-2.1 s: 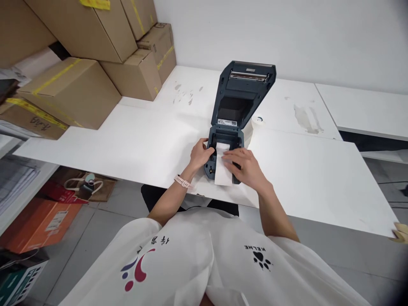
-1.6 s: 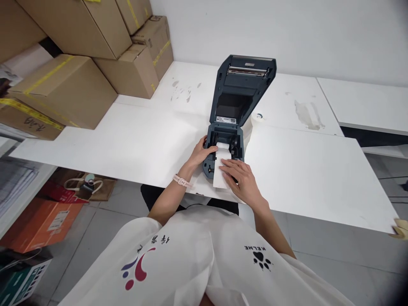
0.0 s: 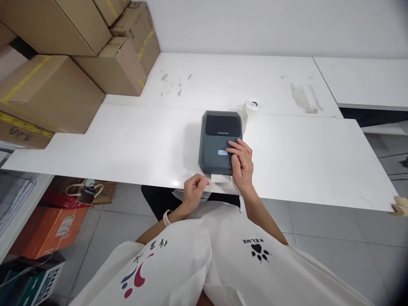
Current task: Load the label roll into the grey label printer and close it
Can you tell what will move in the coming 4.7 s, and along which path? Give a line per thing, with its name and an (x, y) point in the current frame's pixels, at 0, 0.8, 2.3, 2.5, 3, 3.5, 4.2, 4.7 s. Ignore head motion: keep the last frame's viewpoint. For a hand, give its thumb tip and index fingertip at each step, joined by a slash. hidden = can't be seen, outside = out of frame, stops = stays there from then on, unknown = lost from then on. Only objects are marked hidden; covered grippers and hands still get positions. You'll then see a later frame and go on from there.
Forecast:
grey label printer: (221, 143) (223, 142) (224, 116) (224, 116) (223, 115) (221, 110) (221, 116) (222, 116)
small white label roll: hidden hidden (270, 133) (262, 131) stops
large white label roll: (252, 108) (252, 108) (252, 108) (252, 108) (257, 104) (221, 130) (217, 138) (217, 136)
left hand: (208, 174)/(208, 181) (183, 156)/(192, 168) (203, 141)/(196, 123) (203, 141)/(196, 123) (203, 141)/(197, 123) (203, 141)/(197, 123) (203, 141)/(199, 124) (204, 139)/(202, 126)
right hand: (236, 155)/(225, 150) (232, 171)/(236, 149) (266, 138)/(262, 131) (261, 135)/(260, 127) (250, 108)/(253, 99) (219, 140)/(215, 124) (216, 169)/(210, 156) (215, 174)/(208, 159)

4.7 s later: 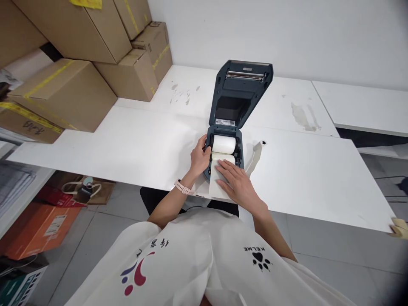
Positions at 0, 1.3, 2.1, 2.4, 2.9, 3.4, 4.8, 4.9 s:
grey label printer: (228, 127) (231, 146) (227, 151) (227, 151) (226, 151) (227, 152) (230, 126) (229, 126)
left hand: (209, 147)/(209, 134) (201, 158)/(196, 148) (215, 164)/(207, 152) (213, 186)/(208, 191) (202, 170)/(201, 180) (211, 173)/(203, 156) (208, 150)/(208, 141) (207, 150)/(207, 141)
right hand: (218, 181)/(212, 166) (283, 137)/(250, 132) (240, 171)/(231, 161) (238, 172)/(232, 161) (225, 169)/(225, 163) (233, 177)/(243, 159) (220, 150)/(218, 136) (219, 154)/(216, 136)

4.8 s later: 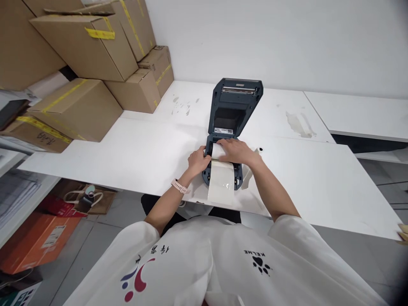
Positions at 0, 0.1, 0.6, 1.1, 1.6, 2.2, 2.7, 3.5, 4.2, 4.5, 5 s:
grey label printer: (227, 134) (227, 134) (226, 135) (226, 134) (226, 135) (226, 134) (226, 134) (226, 143) (224, 157) stops
small white label roll: (259, 150) (259, 150) (259, 150) (259, 150) (245, 140) (221, 155) stops
large white label roll: (220, 151) (220, 151) (266, 127) (251, 131) stops
left hand: (207, 156)/(207, 148) (206, 157)/(207, 148) (206, 157)/(207, 148) (206, 157)/(208, 149) (207, 157)/(207, 148) (212, 156)/(208, 147) (215, 155)/(209, 146) (210, 171)/(201, 160) (214, 168)/(207, 159) (220, 189)/(217, 205) (218, 185)/(218, 203)
right hand: (218, 157)/(216, 143) (217, 160)/(215, 143) (259, 137)/(260, 117) (257, 139)/(260, 126) (241, 150)/(235, 139) (225, 169)/(217, 168) (229, 173)/(218, 174) (280, 110)/(249, 103) (236, 169)/(227, 163) (235, 170)/(227, 166) (227, 178)/(226, 167)

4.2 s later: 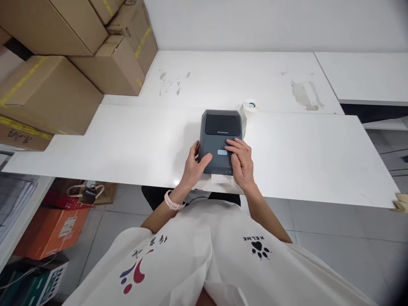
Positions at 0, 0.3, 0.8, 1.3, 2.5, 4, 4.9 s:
grey label printer: (221, 143) (221, 143) (220, 143) (222, 124) (222, 114) stops
small white label roll: (218, 142) (218, 142) (218, 142) (218, 142) (266, 133) (258, 130) (258, 130)
large white label roll: (250, 109) (250, 109) (250, 109) (250, 109) (250, 109) (216, 136) (219, 137)
left hand: (210, 156)/(202, 146) (217, 177)/(216, 193) (215, 174)/(216, 191) (205, 144)/(201, 136) (202, 142)/(201, 127) (201, 143)/(204, 128) (215, 162)/(199, 144)
right hand: (234, 155)/(224, 149) (233, 157)/(224, 153) (224, 165)/(223, 153) (265, 72)/(275, 30) (264, 138)/(264, 131) (213, 144)/(208, 131) (236, 132)/(231, 122)

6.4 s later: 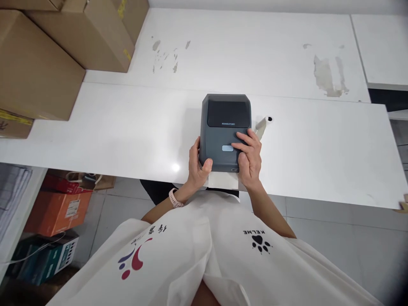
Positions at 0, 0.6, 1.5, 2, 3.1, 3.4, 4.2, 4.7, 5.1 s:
grey label printer: (225, 133) (225, 138) (225, 139) (227, 108) (225, 104) stops
small white label roll: (268, 120) (268, 120) (268, 120) (268, 120) (268, 120) (268, 120) (292, 117) (219, 131) (220, 133)
large white label roll: (222, 130) (222, 130) (222, 130) (222, 130) (274, 89) (259, 99) (258, 109) stops
left hand: (210, 158)/(200, 137) (214, 176)/(204, 187) (197, 161)/(198, 140) (205, 136)/(200, 121) (203, 136)/(202, 122) (203, 136)/(202, 122) (203, 136)/(202, 122) (205, 135)/(202, 122) (212, 134)/(207, 118)
right hand: (243, 155)/(230, 144) (242, 157)/(232, 148) (253, 166)/(257, 139) (283, 32)/outside (264, 104)/(271, 75) (251, 109)/(256, 90) (282, 120)/(270, 108) (218, 138)/(214, 130) (221, 158)/(213, 153)

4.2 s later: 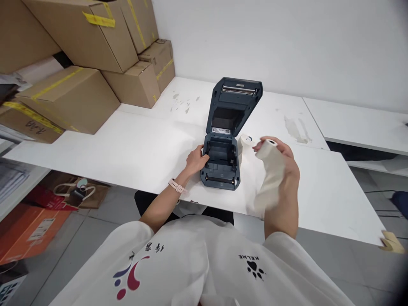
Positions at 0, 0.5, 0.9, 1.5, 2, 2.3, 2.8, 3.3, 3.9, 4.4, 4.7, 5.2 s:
grey label printer: (224, 134) (223, 134) (224, 133) (223, 134) (224, 134) (225, 135) (222, 158) (222, 157) (222, 158) (225, 145) (225, 135) (223, 134)
small white label roll: (268, 147) (218, 154) (219, 154) (219, 155) (219, 156) stops
left hand: (205, 156)/(205, 147) (207, 156)/(205, 146) (213, 155)/(209, 144) (214, 155)/(208, 144) (218, 170)/(200, 154) (212, 175)/(199, 160) (213, 163)/(201, 152) (205, 175)/(203, 175) (215, 187)/(215, 202) (202, 161)/(200, 154) (213, 155)/(206, 141) (205, 157)/(206, 139)
right hand: (262, 148)/(254, 141) (217, 158)/(214, 153) (219, 174)/(213, 170) (217, 173)/(214, 173) (265, 133)/(264, 122) (273, 82)/(250, 78) (234, 167)/(226, 158) (232, 169)/(224, 164) (226, 176)/(223, 168) (255, 126)/(269, 98) (246, 117)/(245, 102) (214, 160)/(210, 158)

